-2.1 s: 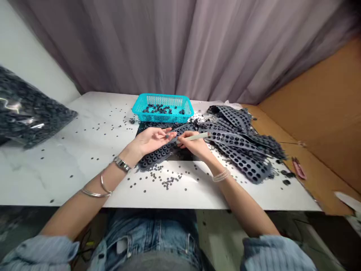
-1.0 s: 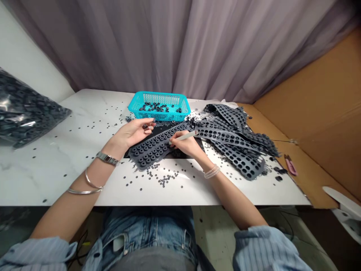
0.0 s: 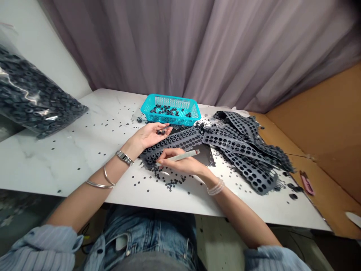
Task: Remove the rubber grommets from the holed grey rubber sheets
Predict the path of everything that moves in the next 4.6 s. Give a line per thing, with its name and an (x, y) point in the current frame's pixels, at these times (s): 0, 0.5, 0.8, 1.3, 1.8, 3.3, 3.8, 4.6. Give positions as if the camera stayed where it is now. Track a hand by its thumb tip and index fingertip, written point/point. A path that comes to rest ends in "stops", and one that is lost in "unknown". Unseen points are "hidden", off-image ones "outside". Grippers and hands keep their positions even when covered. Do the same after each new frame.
white pen-shaped poking tool: (182, 157) (198, 142) (192, 143) (190, 144) (187, 144) (193, 141) (189, 142) (195, 138)
left hand: (165, 127)/(166, 122) (170, 144)/(172, 143) (168, 147)/(172, 147) (171, 147)/(171, 147) (170, 134)/(170, 134) (166, 127)/(168, 127) (171, 143)/(171, 143) (164, 124)/(163, 123)
right hand: (158, 162)/(160, 166) (180, 141)/(182, 146) (177, 144)/(178, 150) (176, 145)/(176, 150) (176, 145)/(175, 150) (178, 140)/(177, 143) (175, 142)/(175, 146) (179, 135)/(180, 140)

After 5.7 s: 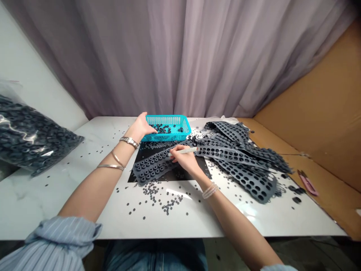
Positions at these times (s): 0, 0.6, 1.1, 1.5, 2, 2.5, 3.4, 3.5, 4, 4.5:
white pen-shaped poking tool: (186, 151) (180, 156) (175, 158) (180, 155) (184, 153) (185, 152) (178, 159) (178, 160) (178, 157) (186, 152)
small black rubber grommets: hidden hidden hidden (149, 147) (155, 144) hidden hidden hidden hidden (158, 152)
left hand: (154, 109)/(160, 111) (159, 164)/(163, 161) (159, 165)/(161, 166) (151, 148)/(152, 144) (153, 144)/(154, 144) (158, 142)/(157, 142) (163, 168)/(162, 167) (162, 168)/(162, 169) (157, 150)/(157, 150) (160, 151)/(160, 149)
right hand: (171, 150)/(171, 154) (167, 160)/(166, 164) (167, 162)/(165, 166) (166, 158)/(166, 163) (169, 156)/(170, 161) (172, 157)/(172, 161) (168, 164)/(167, 169) (168, 165)/(167, 170) (168, 164)/(167, 169) (172, 157)/(172, 160)

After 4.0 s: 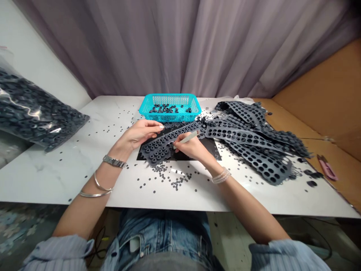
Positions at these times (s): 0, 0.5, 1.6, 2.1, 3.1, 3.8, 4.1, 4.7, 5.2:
white pen-shaped poking tool: (187, 139) (196, 133) (189, 138) (183, 142) (191, 136) (185, 140) (181, 142) (185, 140) (187, 141)
small black rubber grommets: hidden (166, 132) hidden hidden (155, 135) hidden hidden (148, 132) (153, 128)
left hand: (165, 130)/(164, 130) (167, 131)/(168, 129) (160, 144)/(163, 144) (163, 150)/(167, 149) (163, 130)/(165, 127) (162, 135)/(162, 138) (162, 148)/(164, 148) (157, 126)/(156, 127) (155, 123)/(160, 120)
right hand: (176, 145)/(176, 149) (180, 138)/(180, 141) (172, 141)/(175, 144) (171, 147)/(169, 151) (173, 138)/(176, 143) (168, 143)/(169, 149) (168, 144)/(168, 150) (169, 140)/(169, 145) (175, 132)/(175, 136)

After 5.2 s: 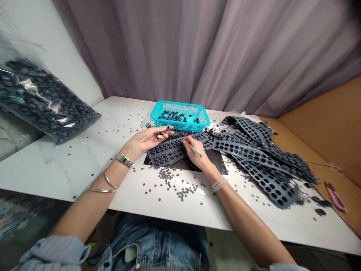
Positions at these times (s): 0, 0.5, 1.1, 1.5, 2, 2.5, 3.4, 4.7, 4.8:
white pen-shaped poking tool: (195, 151) (199, 144) (189, 149) (188, 149) (195, 147) (196, 148) (189, 151) (197, 146) (198, 146)
left hand: (166, 129)/(171, 127) (166, 130)/(163, 131) (168, 149)/(171, 150) (166, 152)/(167, 153) (165, 130)/(164, 128) (165, 125)/(163, 128) (168, 154)/(170, 156) (168, 128)/(169, 130) (168, 128)/(169, 131)
right hand: (184, 141)/(183, 144) (182, 140)/(183, 142) (173, 149)/(174, 154) (174, 149)/(174, 154) (179, 144)/(179, 149) (179, 150)/(179, 154) (176, 152)/(175, 158) (182, 142)/(183, 147) (182, 142)/(182, 147)

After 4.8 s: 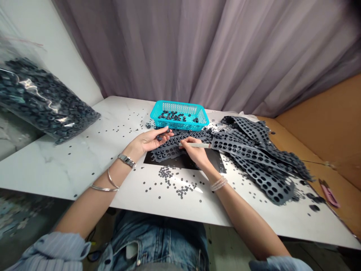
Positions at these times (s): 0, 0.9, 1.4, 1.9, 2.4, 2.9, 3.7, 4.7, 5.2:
white pen-shaped poking tool: (197, 145) (245, 138) (201, 144) (187, 150) (182, 152) (193, 147) (190, 148) (183, 150) (194, 136)
small black rubber grommets: hidden hidden hidden hidden hidden (161, 132) (159, 135) (156, 137) (154, 138)
right hand: (182, 141)/(182, 146) (235, 122)/(227, 124) (184, 140)/(184, 146) (172, 151)/(171, 157) (171, 152)/(171, 159) (176, 144)/(174, 150) (172, 145)/(172, 150) (168, 148)/(168, 153) (175, 132)/(175, 136)

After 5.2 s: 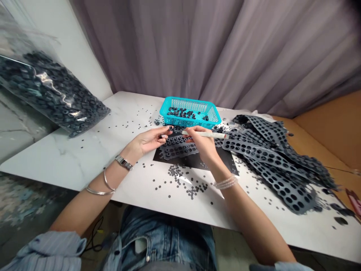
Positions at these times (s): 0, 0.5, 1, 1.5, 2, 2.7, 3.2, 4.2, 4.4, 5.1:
white pen-shaped poking tool: (206, 135) (202, 144) (197, 148) (192, 151) (190, 153) (195, 147) (188, 149) (204, 141) (204, 141) (212, 137)
left hand: (169, 128)/(169, 127) (167, 129)/(167, 127) (169, 132)/(172, 133) (168, 154)/(171, 153) (168, 155)/(168, 156) (161, 136)/(165, 127) (166, 151)/(168, 149) (167, 128)/(168, 126) (166, 126)/(168, 127) (195, 90)/(186, 96)
right hand: (186, 129)/(185, 134) (183, 140)/(183, 145) (178, 147)/(178, 153) (176, 151)/(175, 156) (176, 152)/(175, 157) (177, 145)/(176, 150) (174, 148)/(173, 152) (185, 136)/(186, 140) (185, 135)/(185, 140) (196, 130)/(195, 135)

